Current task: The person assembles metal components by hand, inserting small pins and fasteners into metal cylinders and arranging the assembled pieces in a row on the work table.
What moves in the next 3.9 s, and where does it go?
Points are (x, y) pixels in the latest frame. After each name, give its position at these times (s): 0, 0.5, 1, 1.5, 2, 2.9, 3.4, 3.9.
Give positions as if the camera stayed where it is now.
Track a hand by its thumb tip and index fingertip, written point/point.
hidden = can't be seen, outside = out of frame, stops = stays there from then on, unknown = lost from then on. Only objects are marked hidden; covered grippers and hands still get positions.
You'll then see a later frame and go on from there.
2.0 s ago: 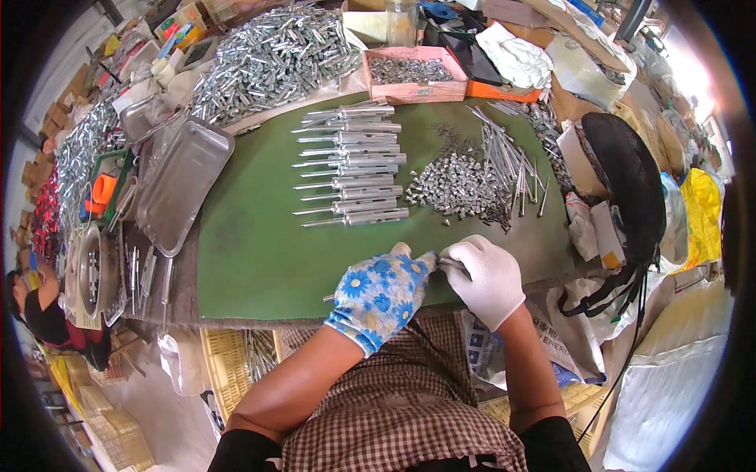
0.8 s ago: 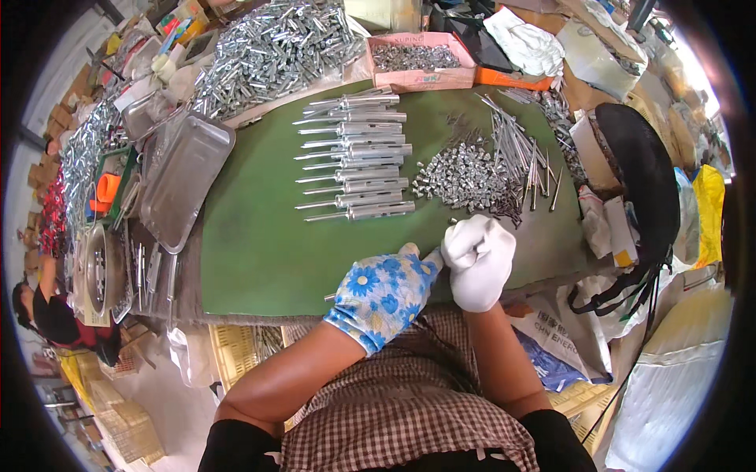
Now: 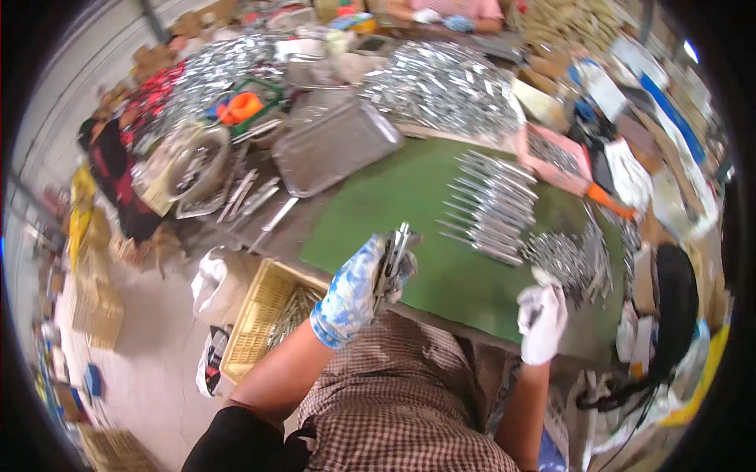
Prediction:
silver metal cylinder assemblies with rods: (392, 260) (268, 319) hidden hidden hidden hidden hidden hidden
silver metal cylinder assemblies with rods: (493, 253) (493, 253) (490, 258) (470, 266) (487, 303) (510, 302) (500, 307) (497, 309)
small dark metal hand tool: hidden hidden hidden hidden (531, 312) (548, 316) (549, 301) (536, 261)
left hand: (389, 239)/(413, 244) (267, 290)/(260, 277) (488, 266)/(491, 258) (464, 284)/(478, 261) (479, 317)/(502, 300) (498, 309)/(515, 293) (495, 315)/(508, 303) (495, 314)/(507, 307)
right hand: (553, 286)/(536, 273) (537, 287)/(522, 282) (537, 297)/(523, 291) (534, 296)/(521, 289) (518, 311)/(510, 315) (531, 313)/(532, 303) (537, 297)/(537, 291) (535, 279)/(534, 273)

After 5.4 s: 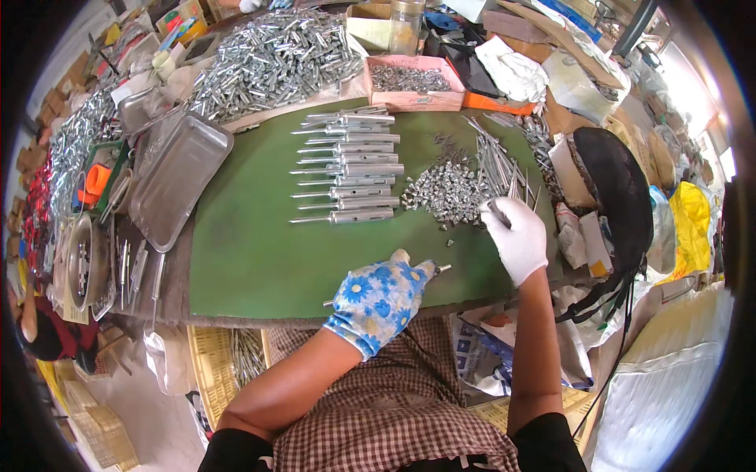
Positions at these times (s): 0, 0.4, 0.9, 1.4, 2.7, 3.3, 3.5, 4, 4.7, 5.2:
small dark metal hand tool: (500, 215) (483, 170) (428, 146) (478, 177) (452, 243) (440, 243) (427, 248) (469, 260) (472, 284) (457, 283)
left hand: (417, 284)/(423, 268) (415, 285)/(420, 269) (416, 288)/(421, 269) (415, 286)/(421, 268) (412, 287)/(421, 268) (414, 287)/(422, 268) (403, 296)/(415, 282) (416, 298)/(425, 281) stops
right hand: (486, 216)/(487, 210) (473, 172)/(477, 172) (429, 160)/(440, 158) (467, 184)/(465, 182) (444, 246)/(448, 239) (435, 245)/(433, 235) (420, 260)/(420, 246) (466, 259)/(464, 255) (464, 286)/(464, 280) (459, 285)/(458, 279)

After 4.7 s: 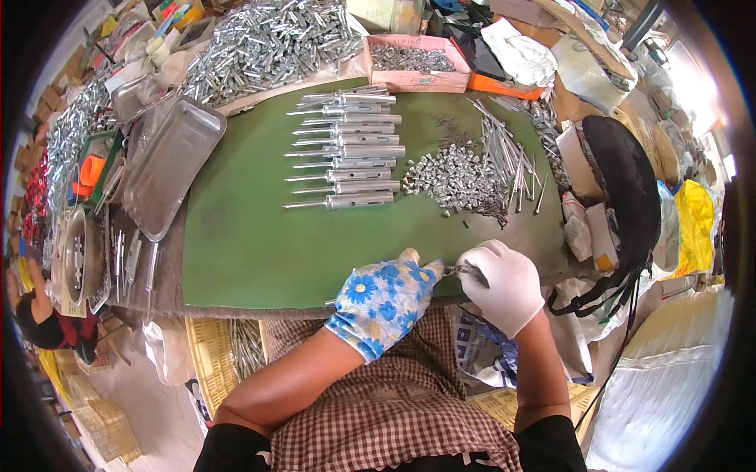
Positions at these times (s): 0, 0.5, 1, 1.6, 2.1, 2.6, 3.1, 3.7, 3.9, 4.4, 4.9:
silver metal cylinder assemblies with rods: (413, 280) (412, 281) (410, 278) (406, 277) (299, 320) hidden hidden hidden hidden hidden hidden
small dark metal hand tool: (475, 274) (458, 272) (468, 267) (484, 255) (505, 232) (516, 246) (494, 203) (417, 172) (404, 182) (475, 175) (469, 172)
left hand: (422, 289)/(430, 269) (420, 288)/(427, 272) (415, 285)/(434, 263) (417, 285)/(425, 271) (309, 327)/(303, 306) (369, 213)/(368, 191) (438, 211)/(436, 196) (356, 161)/(352, 145) (351, 175)/(350, 163) (387, 197)/(392, 179) (404, 187)/(407, 177)
right hand: (466, 276)/(466, 269) (461, 275)/(460, 268) (457, 273)/(466, 262) (509, 237)/(470, 270) (507, 229)/(482, 229) (501, 234)/(489, 226) (487, 204)/(487, 198) (415, 175)/(413, 166) (401, 192)/(405, 177) (467, 178)/(466, 175) (465, 172)/(459, 167)

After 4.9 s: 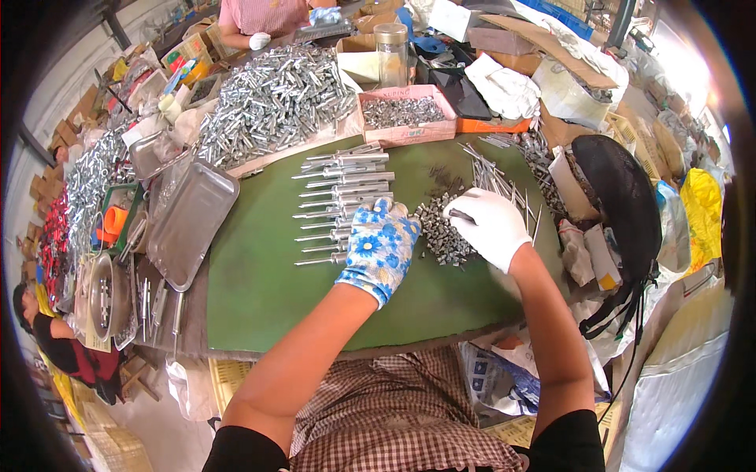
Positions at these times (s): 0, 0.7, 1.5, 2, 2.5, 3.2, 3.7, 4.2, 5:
small dark metal hand tool: (462, 217) (479, 221) (417, 180) (397, 181) (481, 195) (422, 160) (471, 214) (470, 198) (456, 186)
left hand: (402, 238)/(405, 228) (401, 241)/(405, 237) (366, 168)/(350, 142) (365, 172)/(353, 151) (362, 166)/(353, 143) (381, 172)/(379, 155) (447, 228)/(444, 213) (414, 203)/(418, 188) (429, 204)/(427, 189)
right hand: (458, 218)/(452, 213) (472, 223)/(469, 221) (413, 184)/(415, 181) (403, 189)/(406, 180) (468, 199)/(476, 199) (426, 171)/(430, 160) (459, 226)/(460, 212) (466, 199)/(459, 195) (448, 199)/(447, 191)

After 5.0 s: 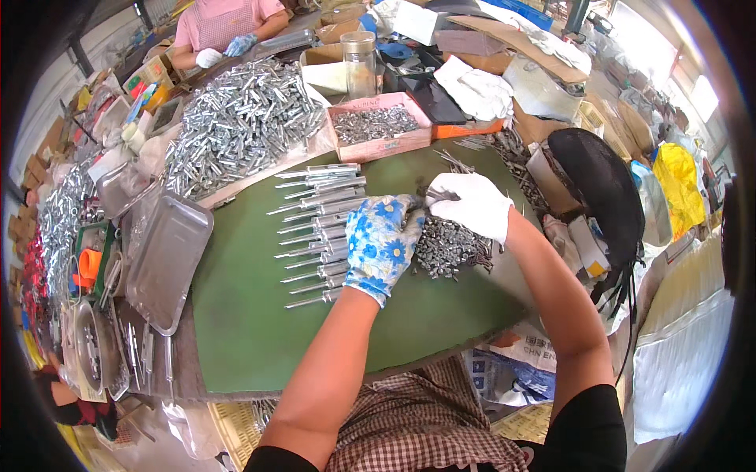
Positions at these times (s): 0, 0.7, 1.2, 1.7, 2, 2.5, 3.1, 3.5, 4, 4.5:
small dark metal hand tool: (443, 196) (452, 221) (466, 206) (456, 223) (453, 222) (424, 197) (437, 194) (469, 235) (466, 213) (413, 196)
left hand: (417, 217)/(414, 202) (430, 235)/(422, 224) (429, 229)/(424, 218) (435, 242)/(425, 236) (433, 244)/(423, 237) (381, 208)/(378, 191) (417, 215)/(413, 202) (426, 242)/(422, 232) (408, 228)/(409, 217) (388, 204)/(390, 193)
right hand: (436, 210)/(434, 202) (451, 227)/(442, 215) (449, 216)/(451, 210) (443, 231)/(452, 227) (447, 226)/(456, 225) (427, 197)/(420, 195) (433, 207)/(431, 195) (462, 237)/(463, 234) (459, 218)/(455, 214) (415, 203)/(427, 198)

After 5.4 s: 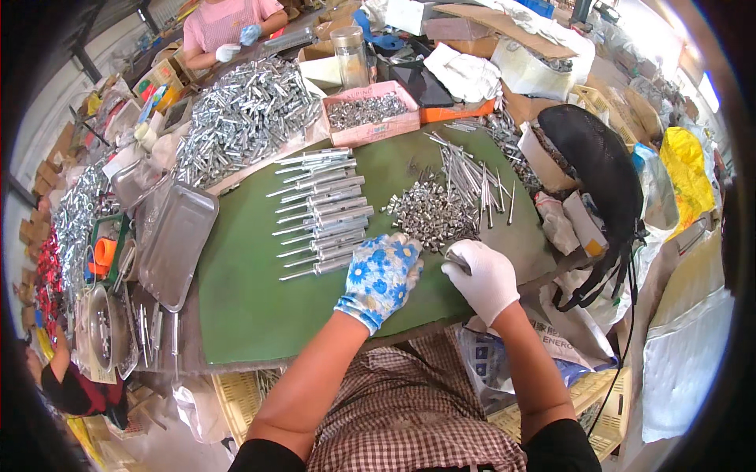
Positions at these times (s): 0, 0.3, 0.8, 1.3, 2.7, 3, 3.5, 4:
silver metal cylinder assemblies with rods: (334, 264) (341, 262) (340, 270) (396, 299) (388, 301) (395, 300) (405, 290) (406, 288)
small dark metal hand tool: (458, 262) (465, 250) (480, 274) (446, 282) (438, 284) (450, 280) (445, 280) (467, 248)
left hand: (417, 266)/(413, 256) (353, 278)/(347, 261) (332, 280)/(332, 261) (392, 316)/(393, 289) (400, 304)/(403, 289) (412, 301)/(413, 285) (415, 298)/(417, 282) (415, 295)/(420, 280)
right hand: (448, 266)/(453, 257) (456, 253)/(459, 249) (469, 277)/(465, 270) (436, 286)/(420, 280) (428, 289)/(433, 278) (434, 288)/(444, 280) (440, 283)/(435, 272) (453, 253)/(465, 241)

